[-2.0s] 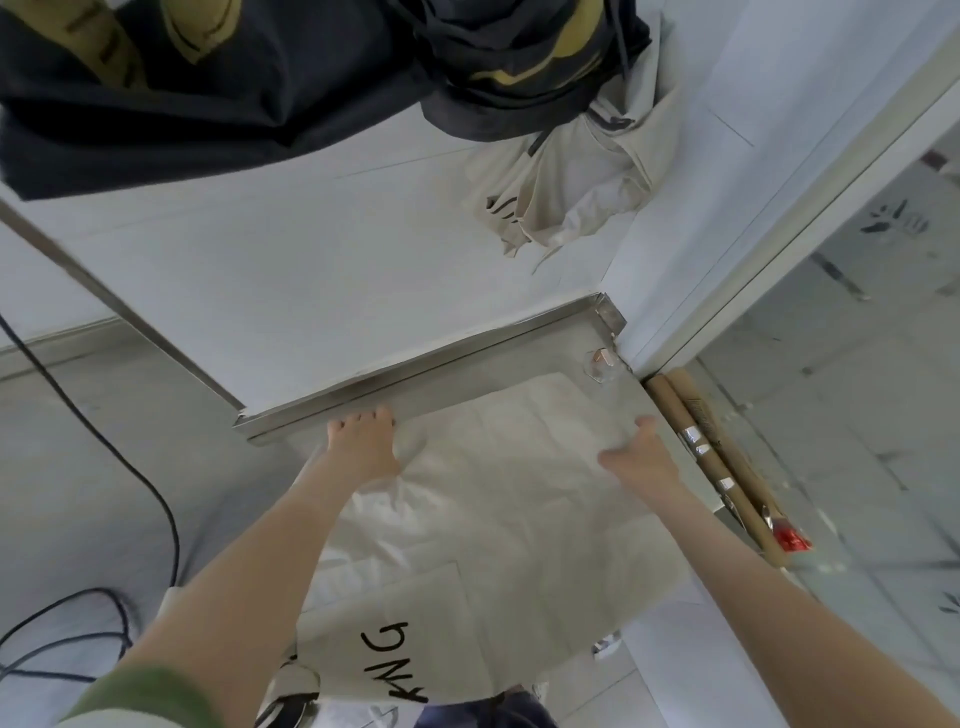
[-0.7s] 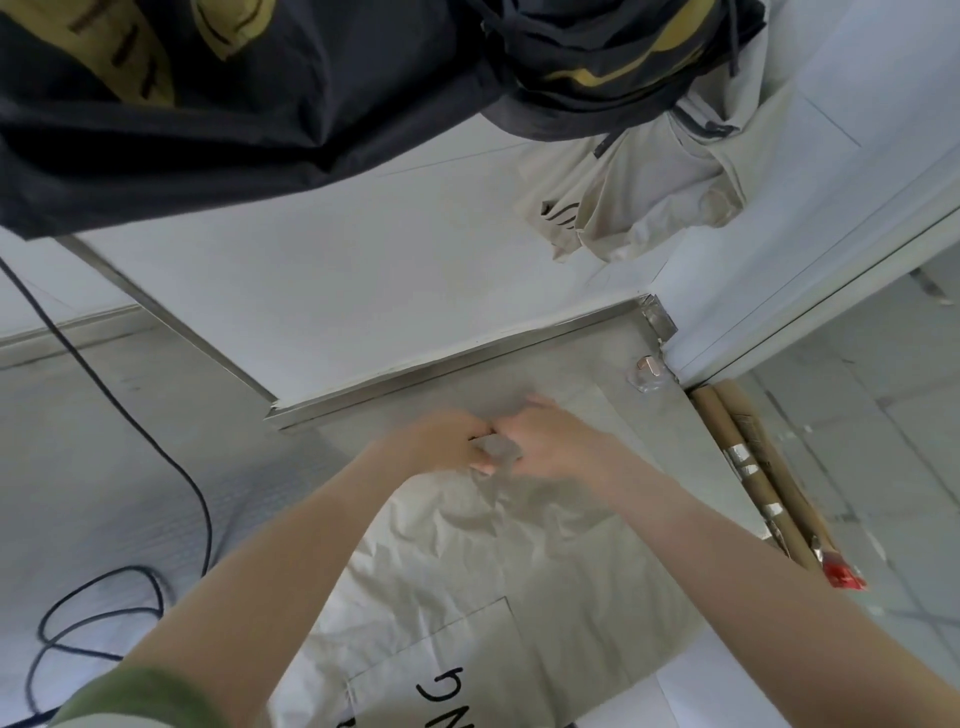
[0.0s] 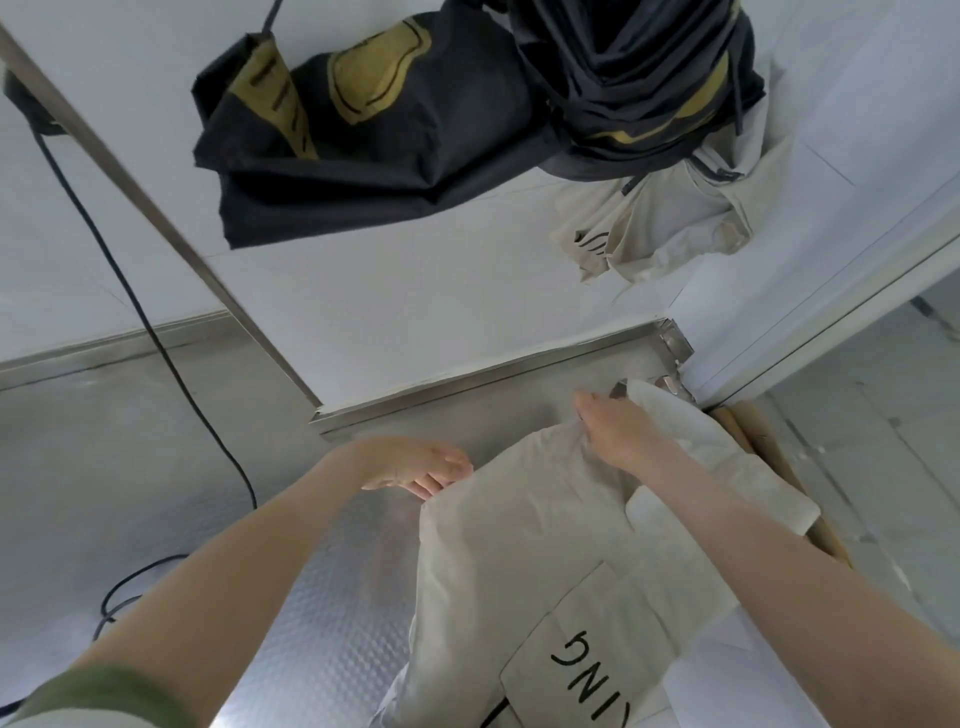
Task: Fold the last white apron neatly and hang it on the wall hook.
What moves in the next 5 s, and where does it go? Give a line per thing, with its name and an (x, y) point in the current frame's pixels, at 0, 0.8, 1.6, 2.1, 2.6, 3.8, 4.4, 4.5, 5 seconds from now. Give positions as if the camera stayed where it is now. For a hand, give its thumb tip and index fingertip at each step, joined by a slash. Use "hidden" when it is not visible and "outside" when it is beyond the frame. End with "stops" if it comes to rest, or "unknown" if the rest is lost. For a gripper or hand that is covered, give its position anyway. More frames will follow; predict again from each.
white apron with black cutlery print: (547, 570) (543, 570) (531, 596) (472, 547) (461, 552) (437, 493) (459, 510) (458, 511) (453, 531)
left hand: (467, 481)/(469, 489) (451, 487)/(435, 482) (408, 483)/(394, 481) (369, 400)/(368, 415) (412, 403)/(405, 410) (442, 447)/(437, 432) (465, 440)/(459, 448) (463, 437)/(457, 452) (461, 455)/(444, 469)
right hand: (600, 417)/(585, 404) (613, 408)/(578, 394) (620, 421)/(594, 387) (634, 399)/(622, 415) (597, 429)/(625, 427) (612, 508)/(591, 466) (622, 459)/(669, 454) (623, 464)/(658, 464) (645, 443)/(635, 438)

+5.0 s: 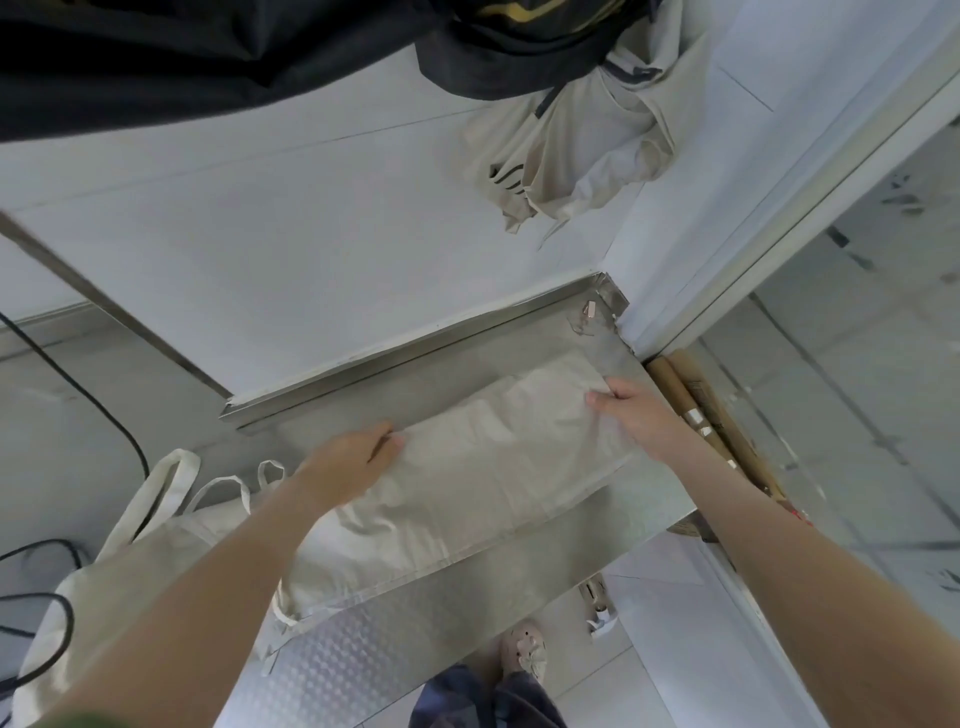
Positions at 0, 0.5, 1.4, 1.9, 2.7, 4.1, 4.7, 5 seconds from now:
white apron with black cutlery print: (398, 513) (375, 504) (392, 501) (435, 503) (507, 394) (632, 327) (735, 402) (746, 465)
left hand: (399, 433)/(382, 450) (363, 419)/(348, 439) (437, 393)/(418, 416) (445, 277)/(448, 323) outside/(469, 136) (585, 282)/(583, 268) (678, 129)/(720, 189) (744, 253)/(725, 283)
right hand: (587, 399)/(578, 395) (544, 376)/(549, 387) (579, 380)/(597, 372) (595, 360)/(530, 396) (717, 188)/(709, 150) (828, 136)/(707, 155) outside/(783, 270) (906, 320)/(822, 296)

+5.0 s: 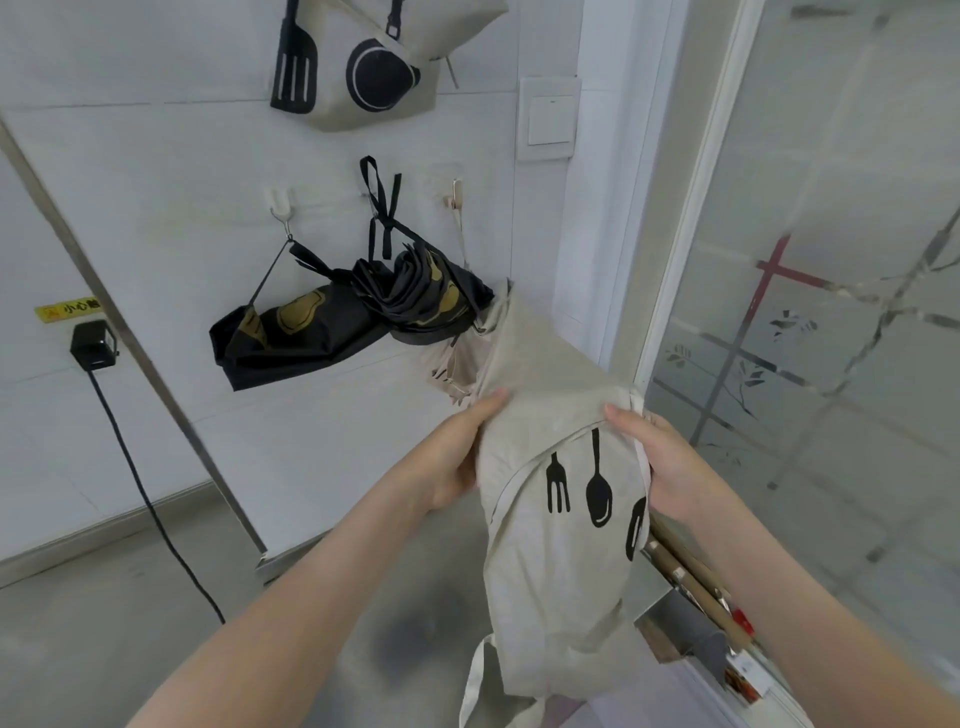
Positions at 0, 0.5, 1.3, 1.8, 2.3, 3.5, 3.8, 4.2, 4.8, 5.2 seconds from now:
white apron with black cutlery print: (562, 495) (555, 518) (502, 519) (452, 508) (457, 509) (454, 512) (470, 514) (484, 511) (430, 616) (431, 612)
left hand: (514, 390)/(529, 406) (520, 448)/(528, 442) (453, 457)/(457, 468) (380, 482)/(396, 467) (395, 466)/(414, 464) (397, 470)/(402, 450) (403, 492)/(396, 473) (420, 513)/(438, 487) (365, 580)/(354, 600) (357, 563)/(370, 583)
right hand: (601, 409)/(577, 406) (597, 458)/(585, 448) (543, 421)/(518, 443) (517, 475)/(509, 450) (494, 471)/(486, 482) (490, 442)/(479, 443) (493, 441)/(482, 446) (511, 445)/(505, 450) (457, 565)/(462, 550) (443, 543)/(445, 552)

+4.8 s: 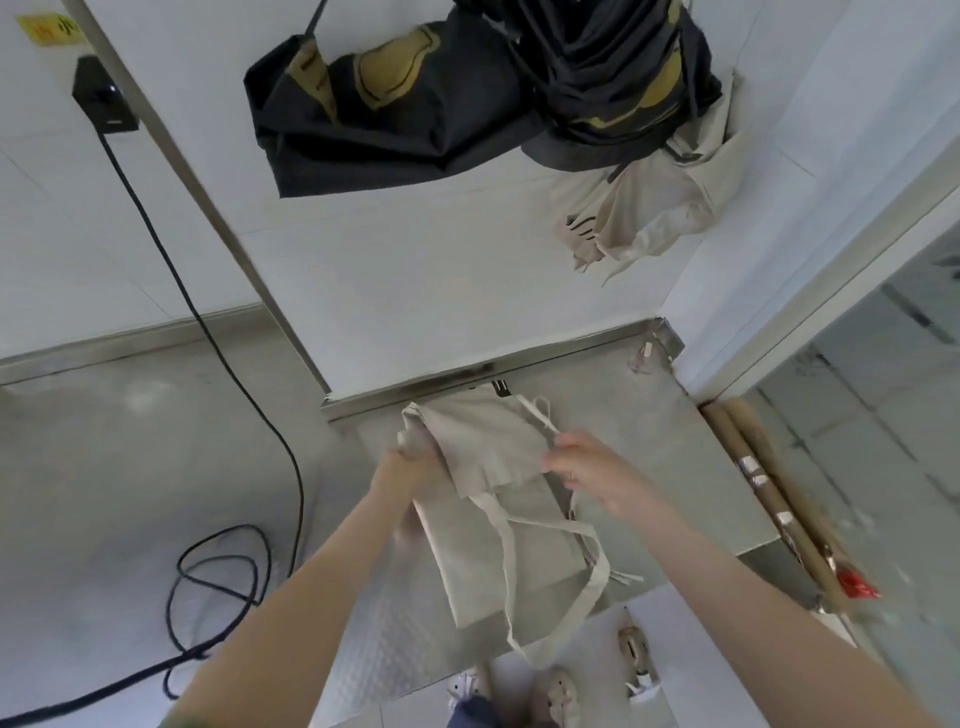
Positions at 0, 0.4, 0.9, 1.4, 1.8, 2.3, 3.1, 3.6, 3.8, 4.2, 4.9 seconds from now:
white apron with black cutlery print: (498, 503) (498, 496) (498, 495) (496, 499) (505, 498) (513, 509) (515, 487) (522, 487) (524, 489) (545, 521) (513, 509)
left hand: (432, 448)/(417, 462) (424, 427)/(436, 449) (417, 395)/(398, 418) (410, 409)/(418, 418) (432, 424)/(424, 432) (422, 416)/(427, 426) (447, 391)/(449, 408) (431, 399)/(437, 413) (471, 402)/(478, 376) (527, 421)/(499, 429) (501, 429)/(511, 408)
right hand: (539, 463)/(546, 446) (523, 430)/(523, 440) (519, 468)/(519, 474) (522, 423)/(515, 428) (519, 398)/(521, 412) (514, 408)/(521, 422) (534, 410)/(524, 412) (541, 397)/(535, 406) (543, 445)/(541, 437) (543, 467)/(535, 456) (553, 466)/(564, 474)

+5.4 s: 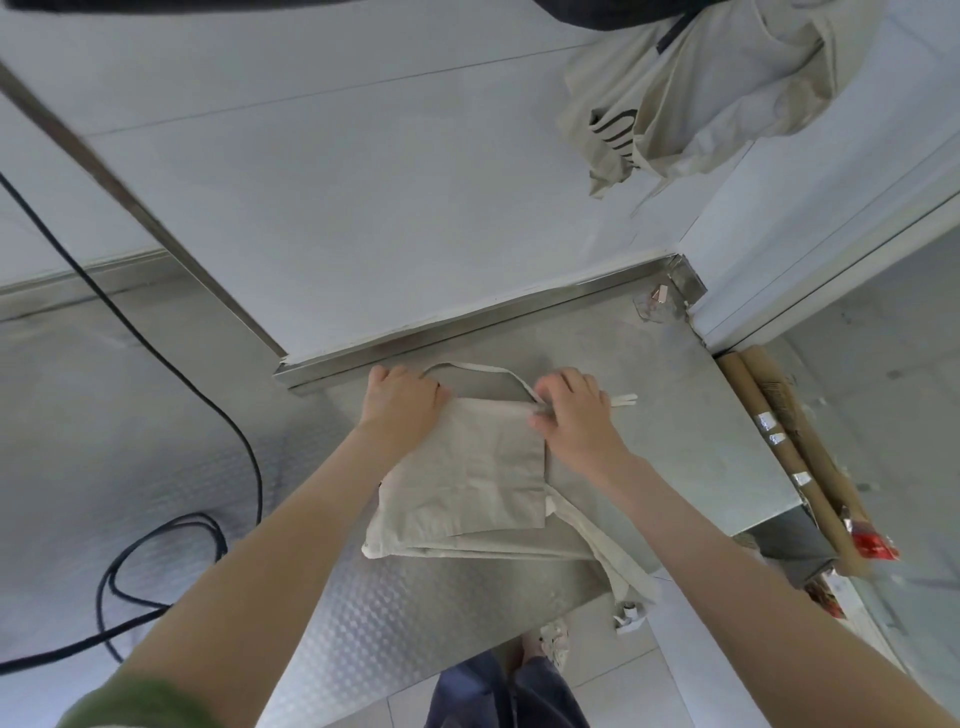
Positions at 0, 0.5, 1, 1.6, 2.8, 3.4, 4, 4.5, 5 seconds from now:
white apron with black cutlery print: (480, 480) (490, 483) (499, 506) (482, 476) (591, 393) (574, 433) (545, 367) (565, 389) (558, 385)
left hand: (444, 377)/(434, 390) (478, 470)/(466, 421) (490, 460)/(484, 441) (468, 440)/(440, 437) (533, 392)/(484, 265) (567, 396)/(519, 362) (536, 314)/(529, 329) (627, 310)/(541, 291) (451, 333)/(500, 356)
right hand: (538, 412)/(540, 389) (514, 488)/(513, 440) (585, 485)/(556, 429) (537, 494)/(544, 500) (652, 359)/(654, 332) (630, 349)/(634, 360) (636, 311)/(594, 326) (574, 344)/(548, 313) (654, 351)/(632, 304)

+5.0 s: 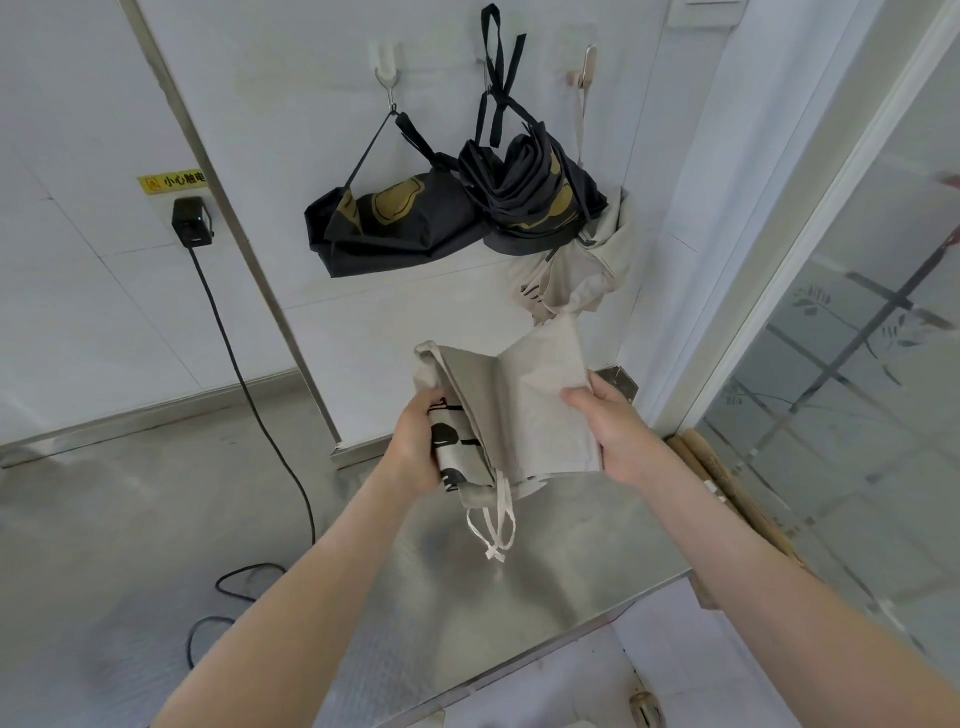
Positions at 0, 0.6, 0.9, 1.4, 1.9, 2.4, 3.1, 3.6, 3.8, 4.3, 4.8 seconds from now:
white apron with black cutlery print: (510, 417) (496, 428) (507, 428) (511, 446) (478, 469) (476, 472) (483, 507) (487, 542) (492, 531) (496, 465) (513, 440)
left hand: (452, 391)/(478, 402) (495, 383)/(503, 387) (488, 389)/(505, 393) (512, 415)/(520, 413) (457, 435)/(468, 439) (453, 426)/(461, 432) (503, 454)/(503, 450) (509, 512)/(502, 506) (501, 506)/(521, 497) (463, 428)/(476, 422) (476, 410)/(494, 410)
right hand: (559, 396)/(544, 372) (500, 419)/(475, 392) (544, 389)/(536, 395) (596, 365)/(524, 387) (533, 462)/(514, 452) (516, 461)/(513, 448) (527, 457)/(506, 465) (499, 439)/(503, 456) (528, 457)/(514, 472) (529, 418)/(516, 440) (530, 434)/(525, 428)

